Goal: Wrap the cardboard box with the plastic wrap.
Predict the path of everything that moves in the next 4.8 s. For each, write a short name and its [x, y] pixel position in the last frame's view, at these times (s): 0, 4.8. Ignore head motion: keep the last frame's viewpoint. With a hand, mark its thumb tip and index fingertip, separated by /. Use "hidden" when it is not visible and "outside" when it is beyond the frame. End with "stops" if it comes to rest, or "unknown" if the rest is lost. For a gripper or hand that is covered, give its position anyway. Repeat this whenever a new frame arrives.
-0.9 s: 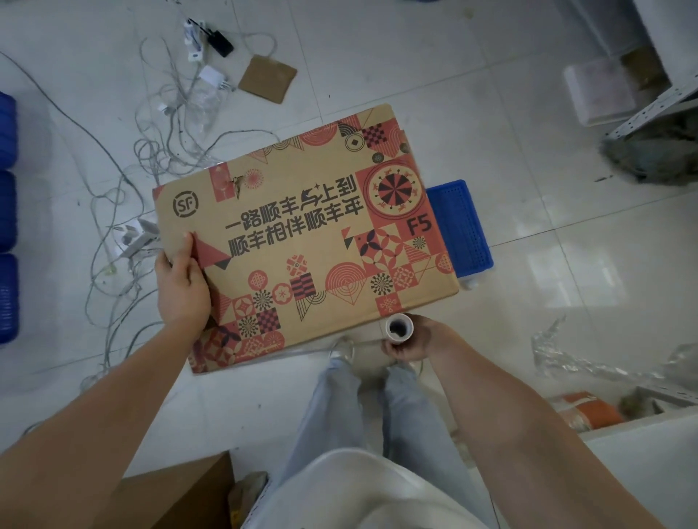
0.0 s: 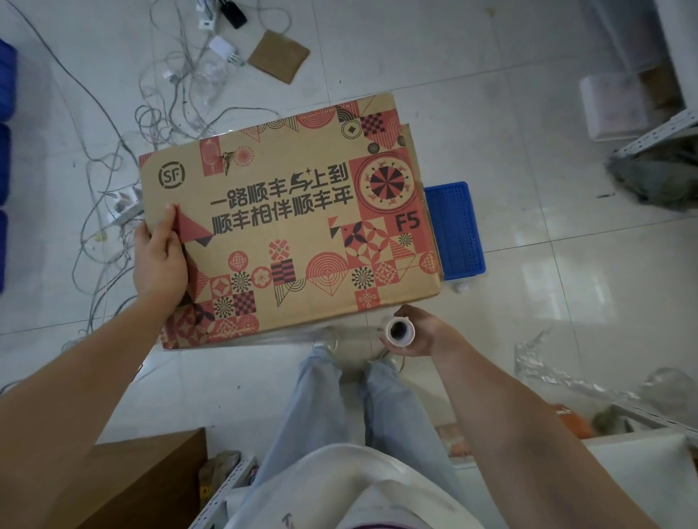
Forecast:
roll of plastic wrap: [400, 332] [455, 284]
left hand: [168, 232]/[168, 202] [245, 262]/[183, 239]
right hand: [388, 320]/[383, 323] [430, 282]/[426, 290]

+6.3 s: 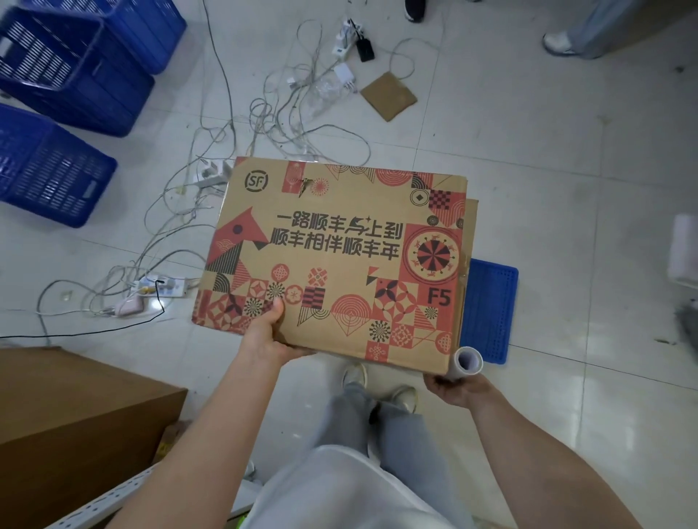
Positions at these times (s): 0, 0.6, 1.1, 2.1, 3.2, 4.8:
printed cardboard box: [336, 260] [340, 261] [338, 258] [338, 255] [339, 255] [348, 248]
roll of plastic wrap: [464, 363] [457, 359] [460, 369] [473, 367] [475, 341] [492, 302]
left hand: [289, 298]/[296, 307] [291, 299]/[295, 306] [287, 297]/[288, 306] [290, 296]/[290, 304] [286, 297]/[288, 303] [400, 306]/[375, 345]
right hand: [435, 359]/[429, 358] [430, 358]/[435, 357] [460, 350]/[455, 352] [437, 345]/[442, 349] [457, 319]/[462, 331] [485, 303]/[479, 303]

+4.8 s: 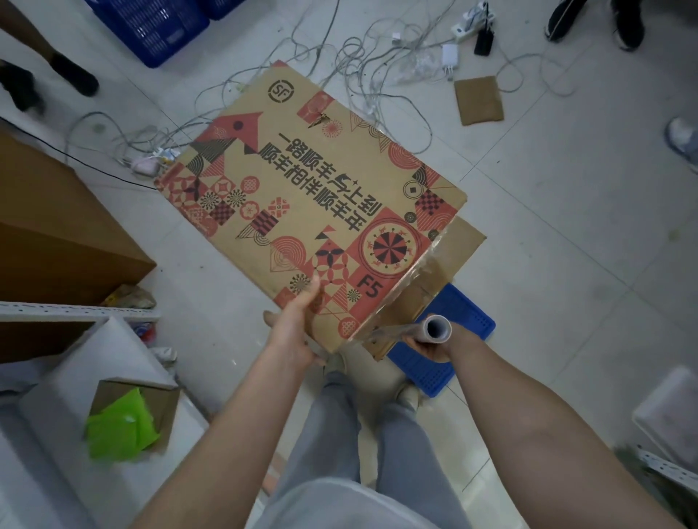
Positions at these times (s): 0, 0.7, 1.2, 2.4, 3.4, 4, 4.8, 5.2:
roll of plastic wrap: [429, 330] [423, 322] [436, 317] [445, 288] [458, 266] [450, 245] [457, 245] [453, 240]
left hand: [324, 278]/[294, 304] [334, 304]/[319, 301] [333, 303]/[313, 299] [328, 305]/[318, 305] [328, 304]/[316, 307] [330, 303]/[310, 304] [358, 289]/[343, 236] [400, 257]/[360, 257]
right hand: [422, 328]/[417, 325] [416, 306]/[412, 311] [426, 299]/[425, 306] [429, 276]/[428, 280] [440, 262]/[438, 265] [427, 245]/[430, 258] [436, 255]/[432, 261] [434, 249]/[435, 263]

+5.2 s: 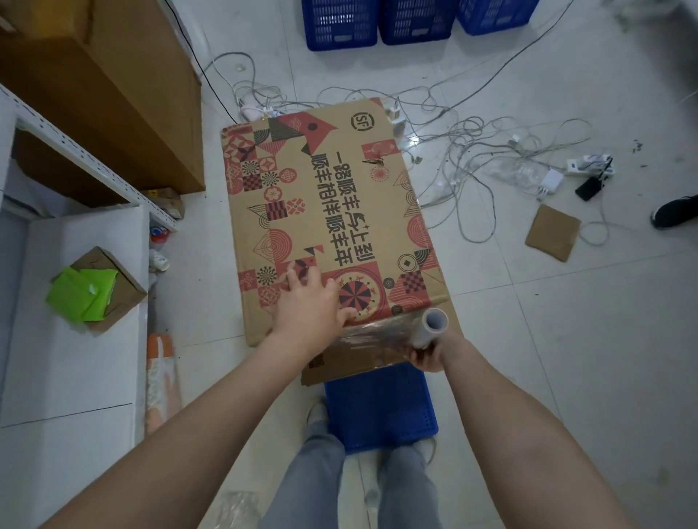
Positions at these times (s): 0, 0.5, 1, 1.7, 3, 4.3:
roll of plastic wrap: [430, 327] [422, 317] [425, 313] [440, 320] stops
left hand: [357, 305]/[330, 284] [363, 347]/[328, 274] [325, 320]/[325, 286] [326, 315]/[326, 279] [334, 316]/[330, 281] [346, 322]/[329, 285]
right hand: [408, 323]/[402, 336] [410, 319]/[407, 326] [412, 317]/[407, 328] [415, 319]/[411, 330] [430, 310]/[428, 318] [428, 324]/[422, 340]

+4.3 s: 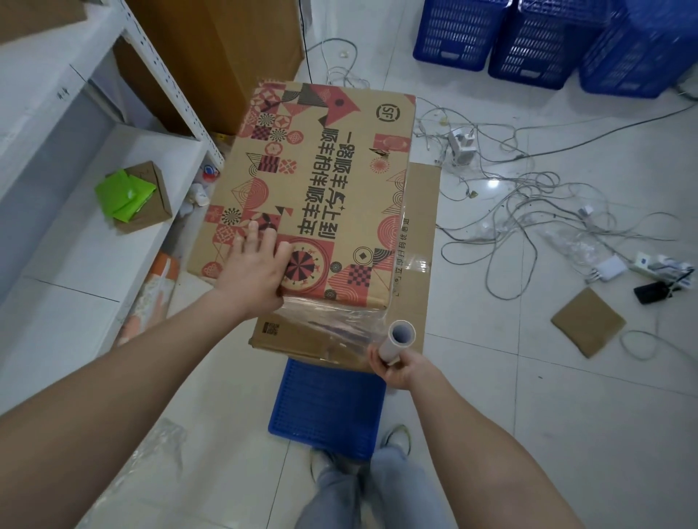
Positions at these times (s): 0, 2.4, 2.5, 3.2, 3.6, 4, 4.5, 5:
printed cardboard box: [309, 191] hidden hidden hidden hidden hidden [330, 181] [327, 184]
roll of plastic wrap: [397, 340] hidden hidden hidden hidden hidden [403, 340] [411, 312]

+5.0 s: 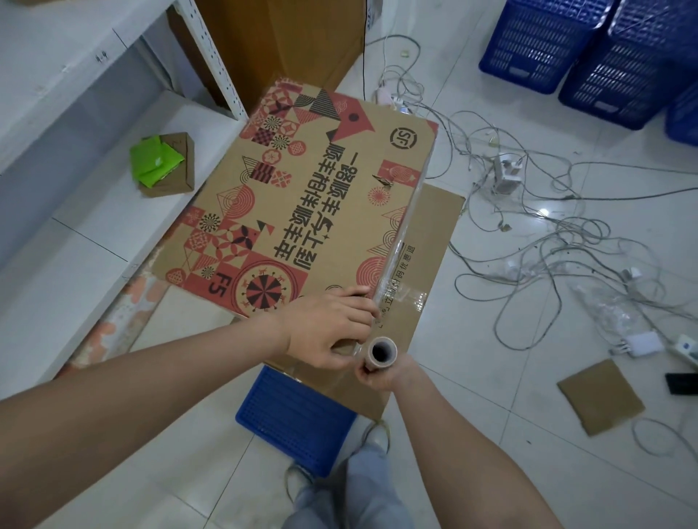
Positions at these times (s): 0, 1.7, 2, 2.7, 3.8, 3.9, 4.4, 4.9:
printed cardboard box: [300, 207] [311, 211] [308, 209] [319, 204] [321, 195] [323, 194] [315, 199] [315, 205]
roll of plastic wrap: [380, 353] hidden [409, 351] [409, 330] [404, 308] [402, 299] [430, 302] [422, 263]
left hand: [361, 357]/[357, 344] [364, 364]/[364, 335] [366, 357]/[374, 306] [383, 349]/[365, 296] [374, 313]/[365, 298] stops

